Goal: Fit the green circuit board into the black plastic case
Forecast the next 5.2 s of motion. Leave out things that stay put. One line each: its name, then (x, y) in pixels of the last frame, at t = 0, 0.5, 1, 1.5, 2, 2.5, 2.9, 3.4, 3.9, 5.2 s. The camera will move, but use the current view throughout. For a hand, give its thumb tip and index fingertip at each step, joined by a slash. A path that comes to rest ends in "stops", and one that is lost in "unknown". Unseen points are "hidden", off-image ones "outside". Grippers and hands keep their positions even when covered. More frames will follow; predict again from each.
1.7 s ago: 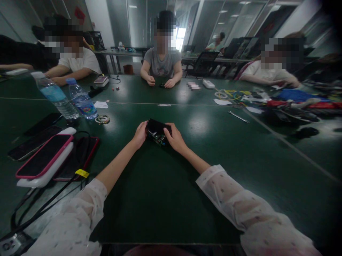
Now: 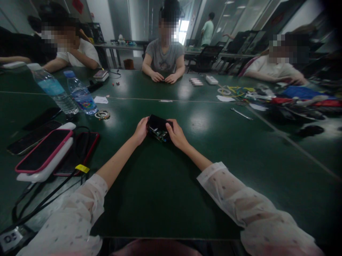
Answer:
black plastic case: (160, 123) (160, 123) (160, 123) (161, 123) (160, 123) (160, 123) (160, 123) (162, 122) (169, 121) (169, 121)
right hand: (167, 124)/(166, 122) (168, 124)/(166, 122) (168, 124)/(166, 122) (168, 124)/(166, 122) (168, 124)/(166, 122) (168, 124)/(166, 122) (168, 124)/(166, 122) (172, 123)/(171, 118) (175, 123)/(177, 118) (170, 127)/(174, 119)

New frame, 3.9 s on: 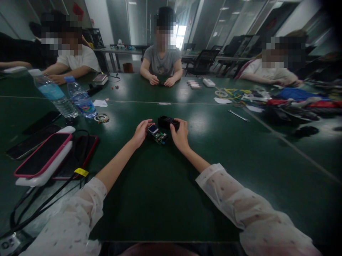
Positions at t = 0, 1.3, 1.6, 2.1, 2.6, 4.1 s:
left hand: (147, 121)/(152, 120) (149, 121)/(153, 121) (149, 122)/(153, 121) (154, 124)/(158, 124) stops
right hand: (173, 125)/(175, 120) (169, 130)/(172, 122) stops

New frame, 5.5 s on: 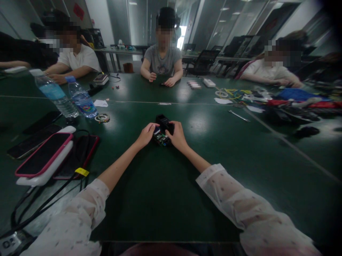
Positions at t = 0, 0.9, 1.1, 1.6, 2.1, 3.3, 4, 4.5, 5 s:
black plastic case: (164, 124) (164, 124) (164, 124) (163, 124) (163, 125) (167, 118) (159, 125) (159, 127) (158, 129)
left hand: (154, 125)/(159, 126) (154, 125)/(159, 126) (155, 125)/(159, 127) (155, 125)/(159, 126) (155, 125)/(160, 126) (154, 124)/(159, 126) (147, 119)/(155, 122) stops
right hand: (168, 131)/(169, 123) (167, 130)/(169, 123) (167, 131)/(168, 124) (166, 131)/(168, 124) (166, 131)/(167, 124) (170, 128)/(174, 120) (165, 133)/(167, 125) (163, 134)/(166, 127) (161, 136)/(164, 128)

